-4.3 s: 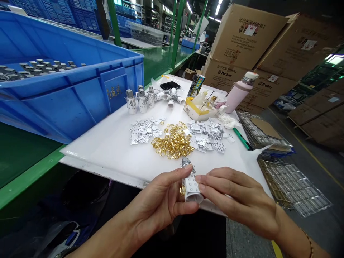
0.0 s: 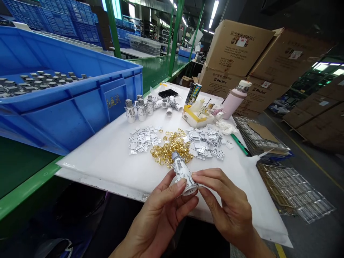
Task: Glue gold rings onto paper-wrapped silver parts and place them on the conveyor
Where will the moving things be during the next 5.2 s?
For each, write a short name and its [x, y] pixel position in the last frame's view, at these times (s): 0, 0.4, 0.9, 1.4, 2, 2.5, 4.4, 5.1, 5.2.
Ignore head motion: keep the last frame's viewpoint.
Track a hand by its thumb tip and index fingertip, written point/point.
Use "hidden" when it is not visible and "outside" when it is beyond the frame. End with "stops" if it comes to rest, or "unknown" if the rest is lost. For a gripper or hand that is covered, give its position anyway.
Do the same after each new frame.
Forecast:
white cylindrical part with grey tip: [184, 175] [183, 176] [189, 180] [198, 165] [197, 168] [201, 171] [190, 171] [186, 172] [186, 172]
translucent glue squeeze bottle: [250, 163] [250, 163] [250, 163] [250, 163] [250, 163] [250, 163] [252, 167] [249, 188] [248, 187]
small white patterned panel: [189, 178] [190, 181] [199, 192] [192, 177] [192, 182] [194, 184] hidden hidden hidden
left hand: [186, 182]/[182, 169] [187, 184]/[186, 168] [186, 187]/[184, 164] [189, 181]/[185, 178] [190, 180]/[187, 181] [192, 184]/[190, 183] [184, 183]/[184, 180] stops
right hand: [203, 190]/[193, 180] [203, 192]/[193, 185] [196, 191]/[189, 188] [193, 181]/[198, 176] [198, 190]/[200, 179] [200, 194]/[202, 180] [252, 166]/[239, 164] [247, 181]/[234, 179] [246, 181]/[236, 179]

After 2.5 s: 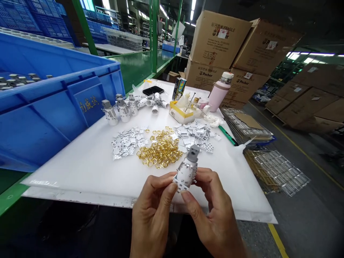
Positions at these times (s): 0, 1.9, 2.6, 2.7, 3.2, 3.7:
white cylindrical part with grey tip: [187, 169] [178, 170] [173, 172] stops
translucent glue squeeze bottle: [238, 152] [238, 158] [234, 180] stops
left hand: [179, 184]/[176, 184] [172, 184]/[173, 180] stops
right hand: [188, 193]/[189, 178] [237, 157]/[226, 156] [231, 174]/[220, 173] [231, 174]/[222, 172] [227, 174]/[220, 172] [226, 174]/[221, 173]

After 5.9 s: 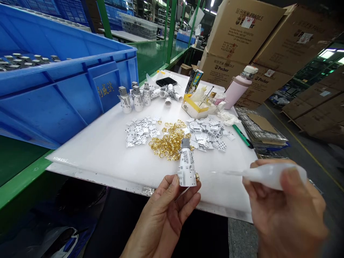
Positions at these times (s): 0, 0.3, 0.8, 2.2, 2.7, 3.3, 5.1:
white cylindrical part with grey tip: [187, 164] [180, 165] [154, 165] [158, 149] [163, 149] [161, 148] hidden
translucent glue squeeze bottle: [274, 176] [252, 160] hidden hidden [248, 158] stops
left hand: [181, 176]/[181, 176] [174, 179]/[175, 176] [145, 180]/[149, 178] [152, 161]/[155, 162] [157, 163]/[158, 164] [154, 165]/[157, 167] unknown
right hand: [286, 164]/[265, 163] [240, 158]/[244, 155] [222, 150]/[223, 145] [178, 159]/[172, 157] [180, 163]/[169, 158] [179, 168]/[166, 163] [224, 180]/[216, 171]

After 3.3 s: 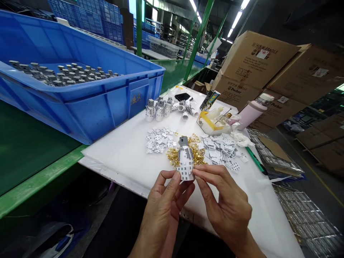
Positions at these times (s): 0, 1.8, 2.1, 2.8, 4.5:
white cylindrical part with grey tip: [150, 111] [150, 111] [150, 111] [150, 111] [201, 189]
translucent glue squeeze bottle: [262, 186] [262, 186] [262, 186] [262, 186] [292, 216]
right hand: [201, 181]/[193, 174] [243, 202]/[235, 191] [251, 202]/[242, 195] [271, 201]/[265, 192] [298, 206]/[272, 202]

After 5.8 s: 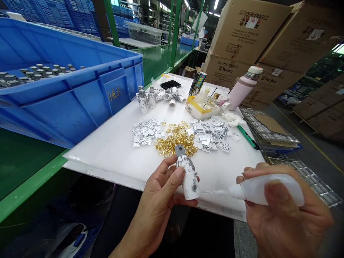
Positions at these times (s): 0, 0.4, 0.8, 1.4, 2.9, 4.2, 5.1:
white cylindrical part with grey tip: [187, 173] [187, 172] [186, 173] [162, 169] [149, 185] [164, 166] [164, 166]
translucent glue squeeze bottle: [272, 189] [267, 188] [274, 173] [249, 155] [245, 154] stops
gold ring: hidden hidden hidden hidden hidden [188, 173] [180, 178]
left hand: [184, 166]/[181, 156] [185, 165]/[182, 155] [183, 165]/[184, 158] [160, 166]/[162, 153] [147, 179]/[152, 165] [166, 166]/[163, 151] [171, 172]/[160, 156]

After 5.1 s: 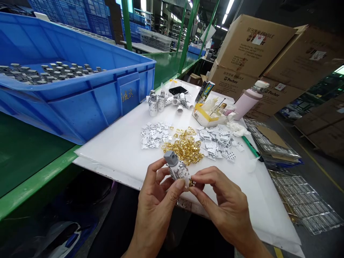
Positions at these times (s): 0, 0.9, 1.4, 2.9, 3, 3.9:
white cylindrical part with grey tip: [178, 170] [175, 170] [178, 170] [185, 168] [186, 169] [184, 165]
gold ring: [191, 183] [181, 183] hidden hidden hidden [192, 180]
thin applicator stick: [218, 108] [218, 108] hidden [261, 83] [256, 86] [225, 105]
left hand: [183, 176]/[172, 160] [172, 166]/[166, 153] [190, 179]/[171, 153] [198, 179]/[179, 154] [198, 179]/[179, 155] [182, 167]/[175, 152]
right hand: [195, 189]/[193, 184] [224, 132]/[221, 130] unknown

